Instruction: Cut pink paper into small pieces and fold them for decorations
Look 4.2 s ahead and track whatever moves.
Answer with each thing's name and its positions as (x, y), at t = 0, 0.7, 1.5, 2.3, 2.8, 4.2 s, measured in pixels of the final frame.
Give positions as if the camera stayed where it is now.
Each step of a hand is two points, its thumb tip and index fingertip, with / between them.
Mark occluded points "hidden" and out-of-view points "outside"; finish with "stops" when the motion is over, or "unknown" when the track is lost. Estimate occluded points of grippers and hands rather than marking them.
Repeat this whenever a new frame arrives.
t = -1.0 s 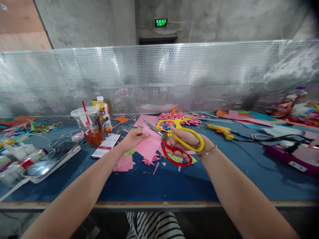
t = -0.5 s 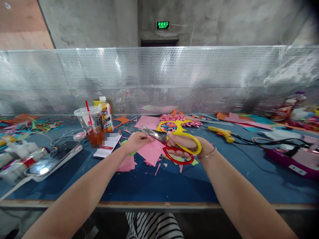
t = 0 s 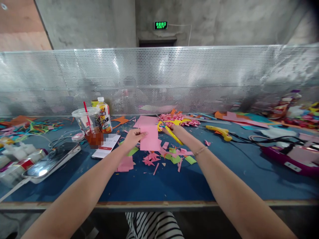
scissors with yellow and red handles: (163, 127) (164, 123) (166, 123) (160, 132) (156, 130) (157, 133)
pink paper piece: (150, 138) (148, 139) (144, 137) (135, 126) (139, 123) (142, 125)
left hand: (148, 135)/(146, 136) (148, 138)/(146, 130) (144, 130)/(142, 131) (136, 126)/(133, 123) (139, 124)/(137, 123) (142, 127)/(141, 124)
right hand: (163, 130)/(167, 134) (155, 130)/(160, 130) (156, 132)/(162, 129) (158, 134)/(162, 134) (151, 132)/(153, 137) (153, 129)/(155, 141)

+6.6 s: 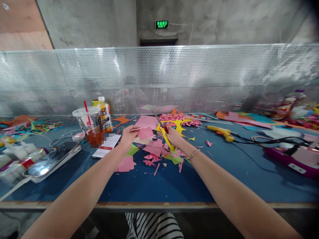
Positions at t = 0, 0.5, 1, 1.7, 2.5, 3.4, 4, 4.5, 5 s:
scissors with yellow and red handles: (163, 129) (163, 125) (163, 125) (174, 120) (168, 121) (160, 128) (155, 132) stops
pink paper piece: (145, 134) (149, 133) (149, 133) (149, 126) (148, 127) (136, 120) stops
left hand: (140, 132)/(140, 128) (142, 132)/(147, 129) (151, 133)/(149, 130) (142, 128)/(141, 121) (150, 130)/(150, 128) (141, 123)/(139, 124) (142, 124)/(141, 125) stops
right hand: (158, 134)/(163, 132) (155, 130)/(160, 131) (154, 131)/(159, 128) (157, 127)/(165, 125) (154, 130)/(161, 127) unknown

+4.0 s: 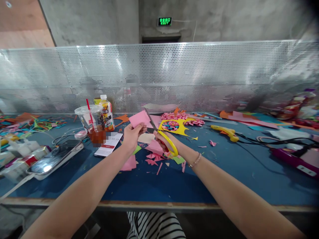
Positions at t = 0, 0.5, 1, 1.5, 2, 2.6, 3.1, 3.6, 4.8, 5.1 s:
scissors with yellow and red handles: (158, 131) (157, 132) (158, 130) (158, 131) (158, 131) (159, 130) (163, 128) (170, 125) (172, 122) (167, 123)
pink paper piece: (140, 119) (139, 119) (140, 120) (142, 122) (142, 121) (144, 122) (145, 122) (154, 131) stops
left hand: (145, 123)/(143, 123) (145, 122)/(143, 123) (146, 123)/(144, 123) (148, 125)/(146, 125) (148, 124)/(146, 125) (150, 126)/(148, 126) (150, 126)/(148, 126) (147, 134)/(153, 127) (147, 130)/(150, 129) (150, 134)/(156, 134)
right hand: (151, 131)/(159, 140) (150, 132)/(158, 141) (154, 130)/(157, 141) (154, 129)/(158, 141) (153, 128)/(158, 141) (156, 127)/(159, 142) (158, 125)/(163, 136) (162, 125)/(166, 130) (160, 126)/(165, 128) (156, 130)/(161, 133)

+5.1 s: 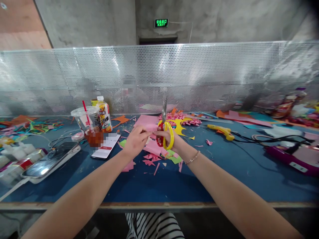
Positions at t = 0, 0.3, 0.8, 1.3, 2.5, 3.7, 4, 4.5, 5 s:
scissors with yellow and red handles: (164, 123) (165, 124) (166, 124) (167, 123) (165, 125) (168, 123) (164, 124) (166, 125) (163, 130)
pink paper piece: (151, 131) (151, 131) (152, 137) (153, 137) (148, 128) (148, 131) (149, 134) (148, 135) (143, 132)
left hand: (147, 135)/(153, 134) (149, 134)/(145, 121) (148, 133)/(147, 132) (148, 131)/(148, 132) (146, 129)/(146, 128) (144, 131)/(146, 128) (149, 133)/(147, 126) (147, 128)/(146, 134) (140, 126)/(139, 132)
right hand: (153, 131)/(158, 133) (158, 134)/(161, 131) (155, 130)/(161, 127) (157, 128)/(163, 126) (153, 132)/(160, 129) (153, 130)/(162, 127) (153, 132)/(161, 126) (153, 132)/(161, 127) (158, 136)/(162, 135)

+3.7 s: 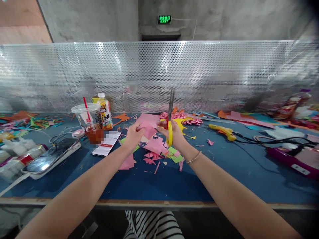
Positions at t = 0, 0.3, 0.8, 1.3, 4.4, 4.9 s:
scissors with yellow and red handles: (169, 121) (165, 123) (167, 123) (164, 129) hidden (162, 134)
pink paper piece: (149, 129) (150, 132) (149, 134) (143, 131) (144, 135) (143, 136)
left hand: (145, 129)/(147, 127) (150, 131)/(148, 124) (148, 127)/(147, 132) (141, 124)/(140, 130) (142, 127)/(141, 132) (142, 128)/(142, 132)
right hand: (154, 129)/(163, 125) (154, 131)/(162, 125) (154, 130)/(162, 125) (159, 134)/(163, 133) unknown

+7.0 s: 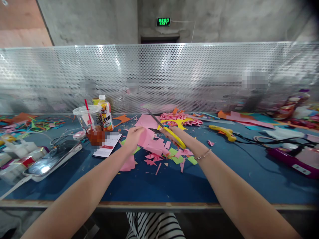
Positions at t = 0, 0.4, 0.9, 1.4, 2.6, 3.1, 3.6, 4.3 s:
scissors with yellow and red handles: hidden (161, 134) (160, 134) (160, 134) (168, 122) (162, 124) (165, 123) (169, 122)
pink paper piece: (146, 138) (146, 141) (128, 163) stops
pink paper piece: (155, 148) (155, 148) (155, 148) (155, 148) (153, 135) (153, 140) (152, 131) (154, 135)
left hand: (145, 128)/(145, 131) (141, 135)/(142, 136) (139, 136)/(140, 133) (140, 144)/(144, 141) (147, 132)/(144, 133) (146, 134)/(149, 130) (152, 132)/(149, 133) (158, 139)/(157, 138)

